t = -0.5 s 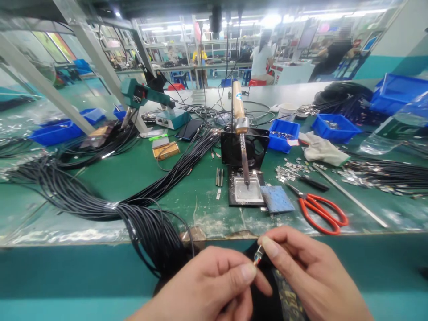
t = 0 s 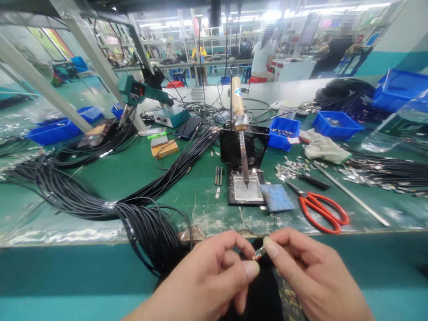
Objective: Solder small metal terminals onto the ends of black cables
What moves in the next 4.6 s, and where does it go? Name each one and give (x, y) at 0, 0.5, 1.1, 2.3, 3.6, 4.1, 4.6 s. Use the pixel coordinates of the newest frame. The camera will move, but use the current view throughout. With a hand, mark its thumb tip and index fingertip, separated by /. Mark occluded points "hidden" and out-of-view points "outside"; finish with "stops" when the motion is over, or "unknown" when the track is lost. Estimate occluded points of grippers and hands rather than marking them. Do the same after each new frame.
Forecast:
black cable with metal terminal: (257, 255) (258, 240) (252, 224) (246, 197) (246, 192) (246, 196) (247, 196)
left hand: (260, 260)/(257, 264) (258, 237)/(253, 245) (254, 216)/(247, 227) (246, 192)/(238, 200) (248, 190)/(239, 198) (245, 192)/(238, 202) (246, 192)/(238, 202)
right hand: (262, 248)/(263, 258) (264, 231)/(264, 247) (255, 215)/(257, 240) (251, 193)/(249, 212) unknown

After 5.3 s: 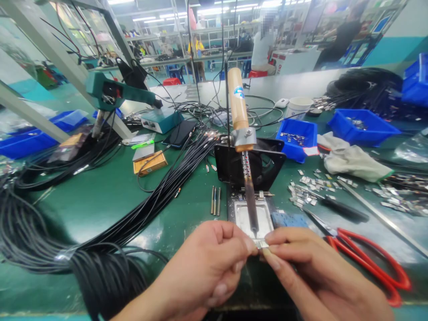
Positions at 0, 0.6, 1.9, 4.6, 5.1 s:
black cable with metal terminal: (259, 245) (258, 244) (258, 242) (268, 280) (275, 292)
left hand: (258, 243)/(247, 259) (258, 240)/(243, 255) (257, 239)/(243, 254) (280, 281)/(263, 296) (287, 296)/(268, 311)
right hand: (272, 263)/(272, 262) (268, 257)/(268, 258) (268, 255)/(269, 258) unknown

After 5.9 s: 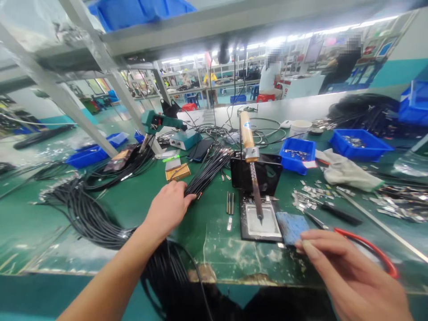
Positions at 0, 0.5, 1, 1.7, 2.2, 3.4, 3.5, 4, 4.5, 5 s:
black cable with metal terminal: (191, 192) (168, 202) (170, 191) (156, 204) hidden (293, 302) (293, 301) (287, 287) (277, 265) (268, 239)
left hand: (195, 195)/(194, 190) (182, 182)/(180, 184) (181, 149)/(177, 143) (157, 161)/(161, 164) unknown
right hand: (307, 247)/(307, 247) (305, 248)/(305, 249) (305, 251)/(306, 250) (305, 251)/(306, 251) (328, 261)/(328, 262) (299, 285)/(301, 297) (299, 285)/(302, 297) (295, 279)/(297, 286) (285, 261)/(283, 265) (280, 251)/(277, 248)

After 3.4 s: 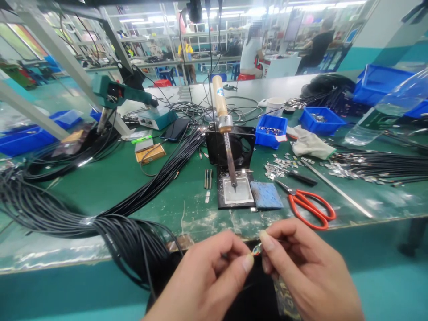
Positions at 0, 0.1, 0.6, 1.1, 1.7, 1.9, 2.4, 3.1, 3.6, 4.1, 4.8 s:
black cable with metal terminal: (255, 252) (255, 252) (251, 242) (244, 227) (238, 207) (237, 204) (234, 199) (235, 197) stops
left hand: (257, 255)/(256, 276) (256, 252)/(255, 275) (254, 241)/(245, 249) (246, 220)/(235, 231) (239, 203)/(228, 211) (237, 198)/(228, 207) (236, 196)/(226, 205) (236, 191)/(223, 201) (235, 191)/(223, 198) stops
right hand: (260, 238)/(262, 247) (261, 238)/(263, 247) (258, 234)/(259, 240) (251, 223)/(250, 226) (248, 215)/(245, 213) (248, 216)/(244, 212) unknown

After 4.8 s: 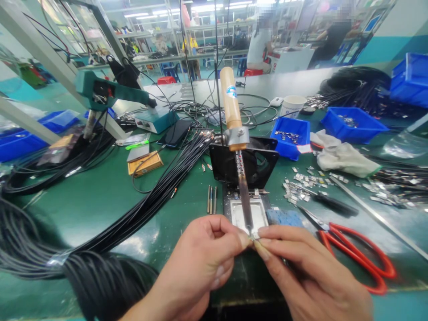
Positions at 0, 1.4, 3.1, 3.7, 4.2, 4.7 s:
left hand: (256, 234)/(235, 242) (254, 235)/(235, 243) (253, 240)/(242, 254) stops
right hand: (265, 251)/(261, 252) (266, 252)/(263, 253) (258, 229)/(264, 248) unknown

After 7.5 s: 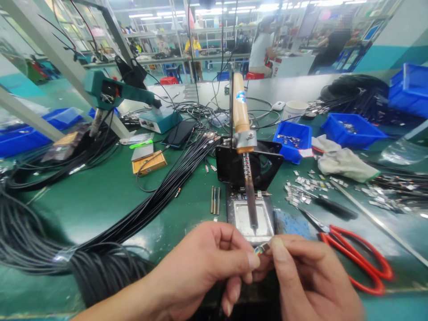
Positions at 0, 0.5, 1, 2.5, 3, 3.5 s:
black cable with metal terminal: hidden hidden hidden (158, 195) (188, 240) outside
blue square sponge: (292, 225) (294, 231) (305, 237) (290, 230) stops

